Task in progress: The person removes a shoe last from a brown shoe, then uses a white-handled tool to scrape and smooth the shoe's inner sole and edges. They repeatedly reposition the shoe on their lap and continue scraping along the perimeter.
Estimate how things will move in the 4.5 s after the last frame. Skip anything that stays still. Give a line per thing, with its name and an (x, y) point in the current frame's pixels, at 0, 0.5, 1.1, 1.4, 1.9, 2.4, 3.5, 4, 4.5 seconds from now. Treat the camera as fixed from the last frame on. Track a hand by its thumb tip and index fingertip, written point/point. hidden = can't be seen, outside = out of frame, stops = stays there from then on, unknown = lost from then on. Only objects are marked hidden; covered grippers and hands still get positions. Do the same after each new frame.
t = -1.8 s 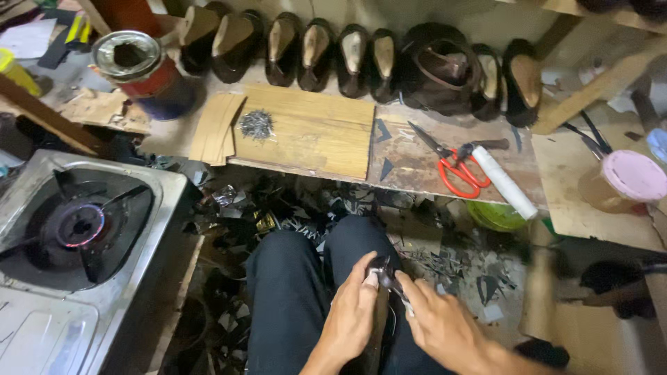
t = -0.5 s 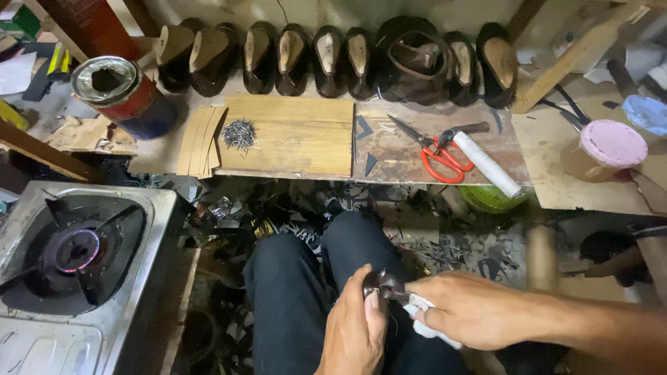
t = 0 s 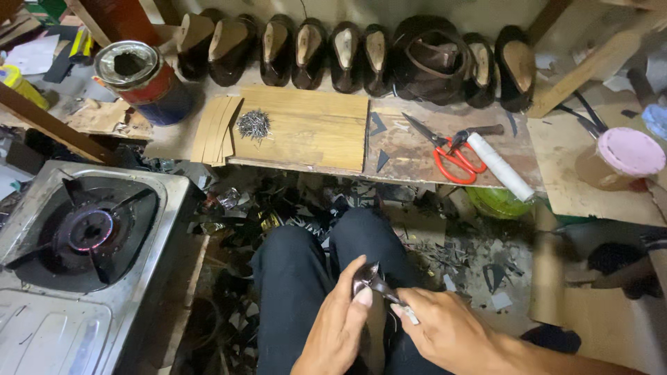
brown shoe on a last with tan insole: (373, 318) (365, 317) (355, 304) (350, 289) (348, 285) stops
metal pincers with cloth-wrapped grip: (394, 298) (386, 302) (389, 336) stops
white-handled hammer: (494, 161) (494, 161) (494, 161) (480, 139) (377, 243) (412, 242) (414, 250) (371, 251) (363, 248)
left hand: (362, 295)/(358, 261) (351, 275)/(355, 260) (332, 251)/(334, 242) (334, 245)/(337, 235) (338, 247)/(340, 235) (340, 249)/(340, 235) (305, 232)/(342, 225) stops
right hand: (399, 312)/(403, 306) (393, 320)/(382, 297) (469, 179)/(474, 153) (475, 148)/(482, 131) (377, 269)/(377, 253) (391, 257)/(391, 256) (410, 285)/(395, 269) (378, 274)/(368, 256) (382, 272)/(377, 254)

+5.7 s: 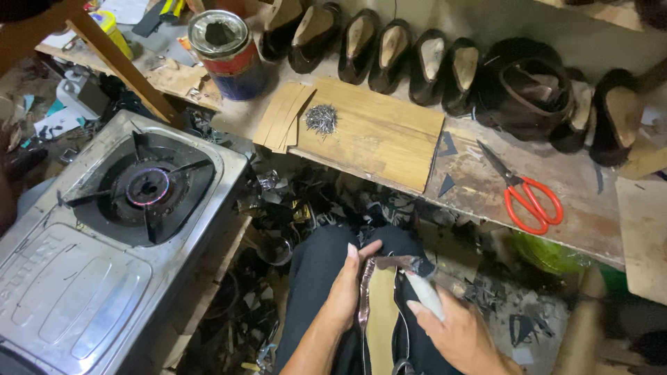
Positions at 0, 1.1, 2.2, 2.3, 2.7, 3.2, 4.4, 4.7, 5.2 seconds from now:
brown shoe on a last with tan insole: (381, 316) (379, 323) (377, 320) (377, 321) (378, 320) (379, 316) (373, 324) (374, 328) (401, 360)
metal pincers with cloth-wrapped grip: (405, 370) (405, 370) (405, 370) (405, 370) (405, 370) (405, 370) (439, 362) (448, 360) outside
white-handled hammer: (423, 292) (431, 302) (436, 309) (436, 309) (458, 296) (500, 232) (497, 202) stops
left hand: (350, 249)/(382, 245) (361, 261)/(381, 253) (362, 262)/(377, 254) (362, 263)/(378, 253) (363, 263)/(377, 252) (366, 263)/(380, 252) (374, 278)/(367, 274) (378, 310)/(373, 268) (411, 367)/(405, 325)
right hand: (416, 308)/(424, 286) (419, 311)/(426, 289) (423, 320)/(434, 301) (425, 321)/(435, 302) (449, 313)/(455, 296) (492, 249)/(508, 217) (423, 356)/(417, 334) outside/(408, 354) outside

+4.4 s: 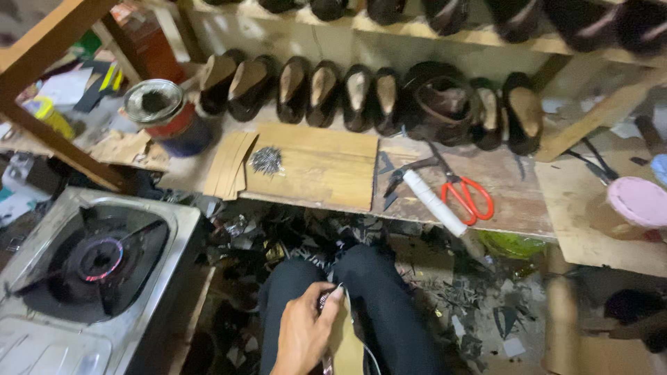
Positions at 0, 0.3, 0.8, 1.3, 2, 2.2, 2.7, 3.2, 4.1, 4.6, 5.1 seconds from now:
brown shoe on a last with tan insole: (344, 339) (347, 343) (376, 368) outside (358, 350) (371, 358) (378, 362) (351, 334) (345, 361) (352, 363) (340, 357)
metal pincers with cloth-wrapped grip: (422, 364) (429, 359) outside outside (408, 353) (421, 362) (420, 360) (397, 333) outside (389, 374) (365, 368)
left hand: (337, 293)/(332, 291) (346, 323)/(337, 285) (387, 372)/(374, 332) outside/(391, 345) (373, 348)/(349, 308) (384, 361)/(362, 321) (391, 367)/(368, 325) (353, 347)/(337, 283) (330, 358)/(334, 313) (360, 370)/(346, 313) (321, 350)/(330, 313)
right hand: (400, 360)/(392, 339) outside/(387, 362) outside outside (423, 373)/(404, 353) outside (425, 372)/(407, 342) (417, 348)/(388, 304) outside outside/(380, 333) (377, 373)/(358, 332)

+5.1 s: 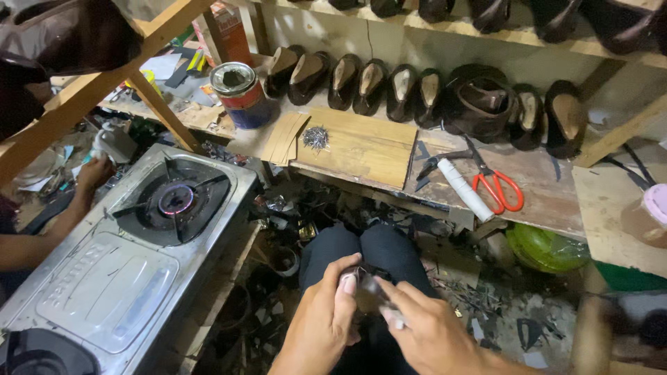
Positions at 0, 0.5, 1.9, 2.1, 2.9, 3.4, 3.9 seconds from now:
brown shoe on a last with tan insole: (364, 292) (379, 296) (366, 306) (368, 312) (378, 322) (370, 313) (371, 314)
metal pincers with cloth-wrapped grip: (384, 305) (409, 304) (382, 327) (391, 334) (394, 356) (377, 351) (383, 362)
left hand: (349, 281)/(359, 259) (380, 303)/(375, 264) (353, 307)/(357, 280) (358, 315)/(358, 283) (361, 330)/(359, 299) (345, 328)/(348, 301) (355, 336)/(357, 305)
right hand: (392, 320)/(380, 283) (433, 334)/(406, 283) (383, 337)/(377, 294) (405, 364)/(388, 310) outside/(388, 324) (377, 363)/(374, 318) outside/(383, 328)

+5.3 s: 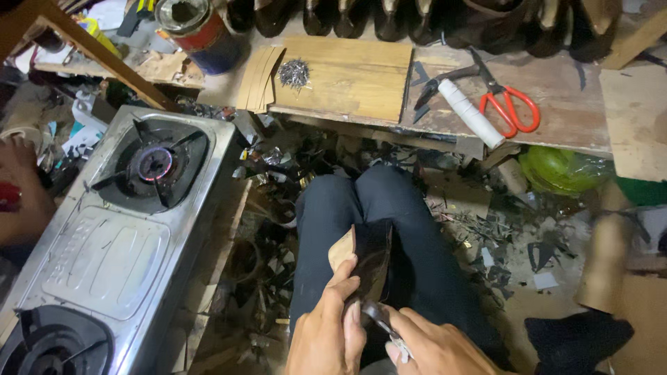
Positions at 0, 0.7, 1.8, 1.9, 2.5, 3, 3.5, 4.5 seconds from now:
brown shoe on a last with tan insole: (364, 271) (361, 271) (350, 262) (353, 260) (354, 263) (368, 241) (367, 234) (369, 232)
metal pincers with cloth-wrapped grip: (389, 330) (386, 328) (427, 325) (354, 306) (414, 312) hidden hidden hidden
white-handled hammer: (464, 107) (464, 107) (464, 107) (464, 107) (464, 107) (459, 105) (554, 196) (411, 210)
left hand: (352, 310)/(352, 283) (342, 316)/(341, 299) (301, 283)/(315, 279) (300, 279)/(311, 278) (338, 199)/(330, 206) (371, 180)/(374, 184) (347, 165)/(377, 184) (353, 158)/(381, 169)
right hand: (394, 347)/(384, 310) (396, 353)/(392, 351) (370, 319)/(381, 315) (363, 323)/(377, 317) (428, 235)/(431, 218) (462, 125)/(465, 96) (524, 212)/(536, 187) (417, 226)/(420, 210)

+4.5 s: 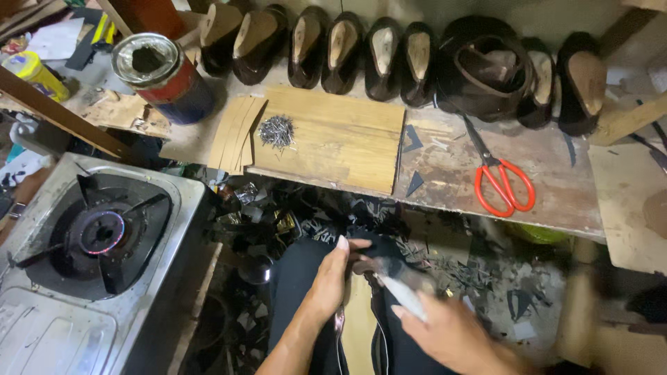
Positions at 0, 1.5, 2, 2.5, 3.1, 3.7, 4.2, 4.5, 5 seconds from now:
white-handled hammer: (404, 295) (421, 310) (453, 327) (456, 182) (452, 192) stops
left hand: (341, 235)/(370, 242) (348, 238)/(372, 242) (347, 239)/(371, 242) (351, 237)/(372, 240) (349, 245)/(370, 248) stops
right hand: (411, 316)/(413, 294) (425, 339)/(430, 311) (422, 336)/(427, 305) (454, 202)/(468, 175) (385, 308)/(385, 291) stops

